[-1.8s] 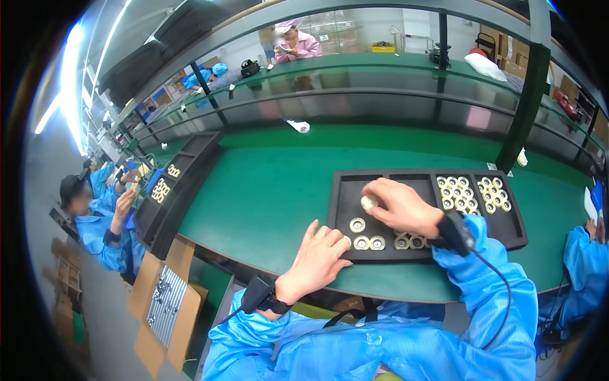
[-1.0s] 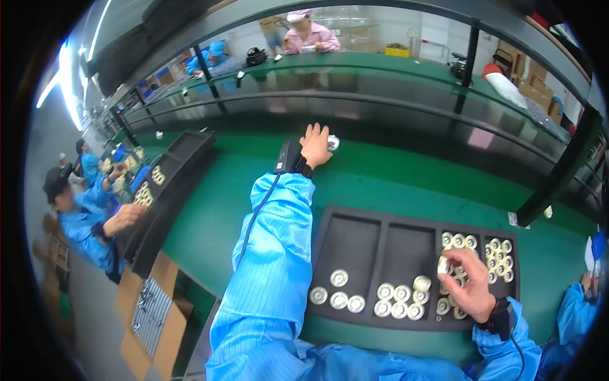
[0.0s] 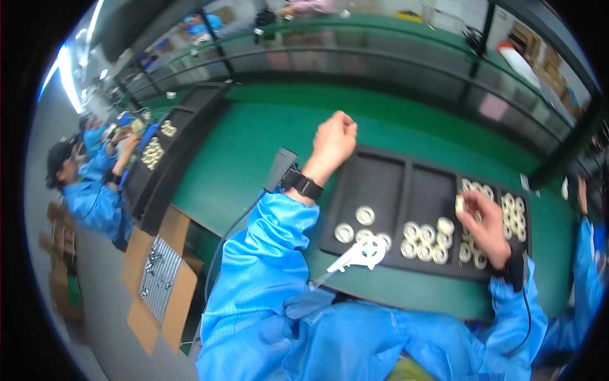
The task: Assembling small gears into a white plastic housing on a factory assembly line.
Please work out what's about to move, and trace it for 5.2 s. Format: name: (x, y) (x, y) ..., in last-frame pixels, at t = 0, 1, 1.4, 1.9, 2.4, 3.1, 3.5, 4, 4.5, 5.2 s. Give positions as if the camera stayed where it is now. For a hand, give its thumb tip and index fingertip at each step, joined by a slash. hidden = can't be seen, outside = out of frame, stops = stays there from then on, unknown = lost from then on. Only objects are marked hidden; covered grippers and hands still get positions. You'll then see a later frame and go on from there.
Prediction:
white plastic housing with ribbon cable: (362, 253) (449, 233) (466, 224) (466, 240) (457, 246) (444, 127) (439, 119) (522, 162) stops
small cream gear: (460, 205) (481, 205) (476, 223) (467, 227) (459, 236) (438, 126) (433, 117) (518, 158) stops
white plastic housing with ribbon cable: hidden (283, 83) (283, 83) (283, 83) (283, 83) (283, 83) (283, 83) (283, 83) (283, 83) (325, 82)
small cream gear: (365, 215) (365, 215) (365, 215) (365, 215) (365, 215) (365, 215) (365, 215) (388, 198) (426, 218) (422, 220)
left hand: (357, 122)/(351, 120) (420, 206)/(433, 196) (435, 207)/(448, 199) (440, 219)/(450, 214) (444, 240)/(448, 223) (374, 137)/(378, 135) (387, 164)/(383, 158) (380, 209)/(384, 190) (396, 182)/(390, 159) (328, 93)/(315, 80)
right hand: (465, 215)/(467, 197) (488, 208)/(473, 192) (473, 231)/(463, 207) (458, 239)/(454, 216) (447, 250)/(451, 228) (447, 136)/(445, 123) (442, 132)/(439, 114) (422, 241)/(418, 214) (419, 231)/(423, 207) (416, 241)/(420, 214)

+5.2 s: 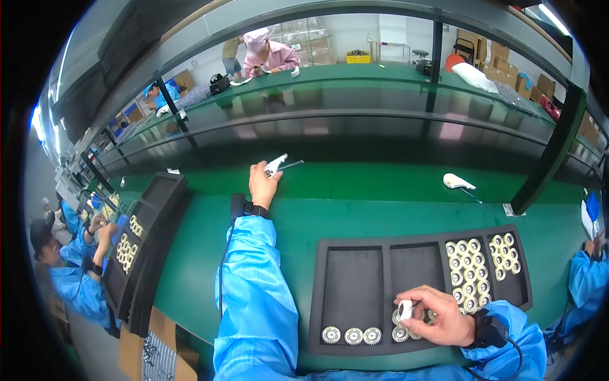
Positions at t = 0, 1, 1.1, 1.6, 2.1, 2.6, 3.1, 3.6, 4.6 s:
white plastic housing with ribbon cable: (275, 166) (432, 330) (433, 327) (426, 331) (422, 338) (327, 204) (331, 176) (419, 191) (419, 191)
small cream gear: (405, 310) (437, 299) (436, 291) (423, 300) (419, 317) (310, 207) (329, 181) (420, 198) (420, 198)
small cream gear: (353, 336) (353, 336) (353, 336) (353, 336) (353, 336) (353, 336) (353, 336) (353, 336) (355, 319)
left hand: (281, 176)/(265, 163) (400, 288)/(411, 263) (399, 288)/(409, 264) (408, 307)/(412, 279) (409, 315)/(418, 289) (305, 197)/(305, 186) (336, 185)/(318, 178) (350, 315)/(357, 297) (356, 321)/(357, 309)
right hand: (404, 323)/(402, 299) (447, 295)/(423, 274) (443, 291)/(425, 264) (425, 305)/(419, 284) (418, 318)/(420, 299) (413, 310)/(410, 292) (405, 316)/(399, 304) (412, 303)/(404, 293) (403, 316)/(395, 299)

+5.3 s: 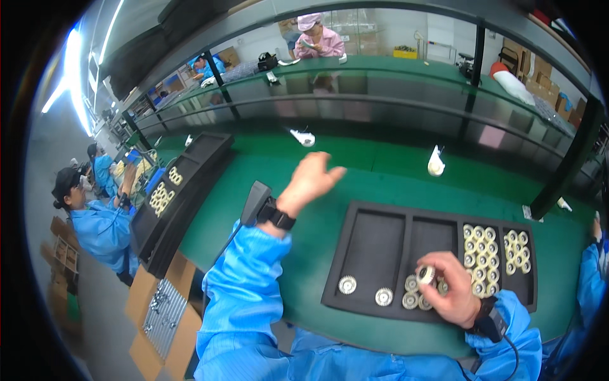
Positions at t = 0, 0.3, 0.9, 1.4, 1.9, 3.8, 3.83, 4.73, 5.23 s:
white plastic housing with ribbon cable: (304, 138) (307, 135) (330, 139) (435, 271) (430, 264) (409, 247) (403, 237) (417, 166) (417, 166)
small cream gear: (425, 275) (425, 278) (423, 277) (449, 245) (438, 250) (405, 260) (399, 249) (418, 171) (418, 171)
left hand: (344, 170)/(329, 162) (325, 135)/(299, 144) (325, 148)/(330, 147) (419, 262)/(428, 248) (416, 253)/(432, 243) (404, 252)/(413, 239) (398, 240)/(405, 227) (363, 160)/(353, 148) (342, 287)/(351, 271)
right hand: (422, 285)/(424, 262) (420, 294)/(424, 269) (420, 290)/(419, 265) (452, 247)/(444, 231) (441, 261)/(440, 238) (420, 287)/(436, 258) (423, 286)/(436, 258) (412, 288)/(411, 277) (418, 283)/(415, 271)

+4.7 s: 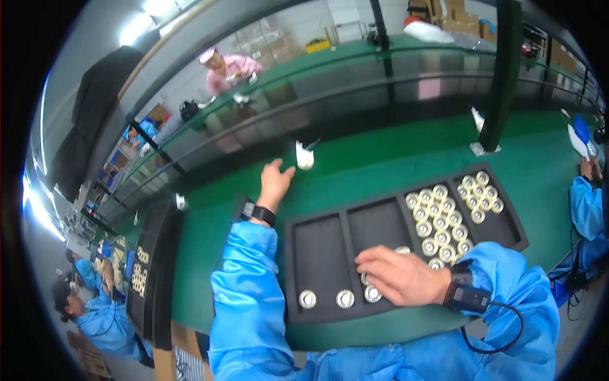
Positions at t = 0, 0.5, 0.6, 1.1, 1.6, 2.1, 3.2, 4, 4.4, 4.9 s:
white plastic housing with ribbon cable: (180, 201) (180, 201) (180, 201) (180, 201) (180, 201) (204, 186) (342, 273) (352, 270) (356, 266) (289, 178)
small cream gear: (307, 299) (307, 299) (310, 293) (371, 284) (374, 277) (387, 273) (369, 259) (375, 268) (372, 268) (294, 187)
left hand: (293, 170)/(282, 162) (309, 300)/(309, 283) (306, 299)/(305, 282) (363, 278)/(367, 269) (244, 205)/(232, 200) (217, 187)/(204, 190) (343, 250)/(365, 245) (360, 271)/(368, 256) (357, 265)/(370, 255) (293, 184)/(291, 179)

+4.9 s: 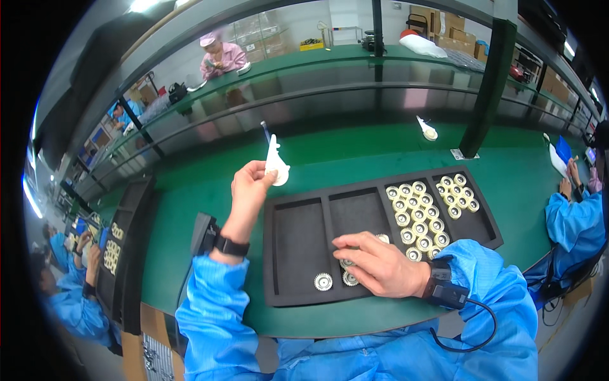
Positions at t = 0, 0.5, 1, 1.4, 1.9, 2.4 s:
white plastic housing with ribbon cable: (276, 165) (291, 153) (335, 146) stops
small cream gear: (279, 175) (290, 158) (336, 151) stops
left hand: (277, 173)/(276, 167) (283, 155)/(282, 159) (321, 281)/(321, 266) (306, 287)/(303, 274) (298, 290)/(305, 273) (298, 241)/(309, 234)
right hand: (354, 268)/(342, 253) (352, 275)/(344, 263) (352, 263)/(342, 250) (322, 260)/(316, 250) (318, 251)/(315, 245) (308, 248)/(307, 228)

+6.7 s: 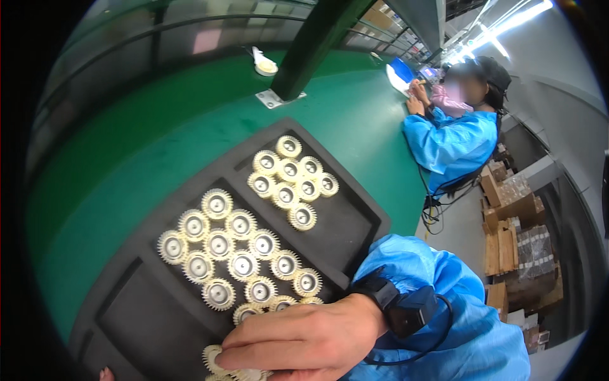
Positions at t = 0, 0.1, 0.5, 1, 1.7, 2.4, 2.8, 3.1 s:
small cream gear: (249, 374) (251, 374) (260, 353) (250, 349) (251, 351) outside outside outside
right hand: outside/(224, 369) outside/(224, 365) (277, 360)/(241, 345) (267, 354)/(234, 342) (267, 355)/(235, 342) outside outside outside

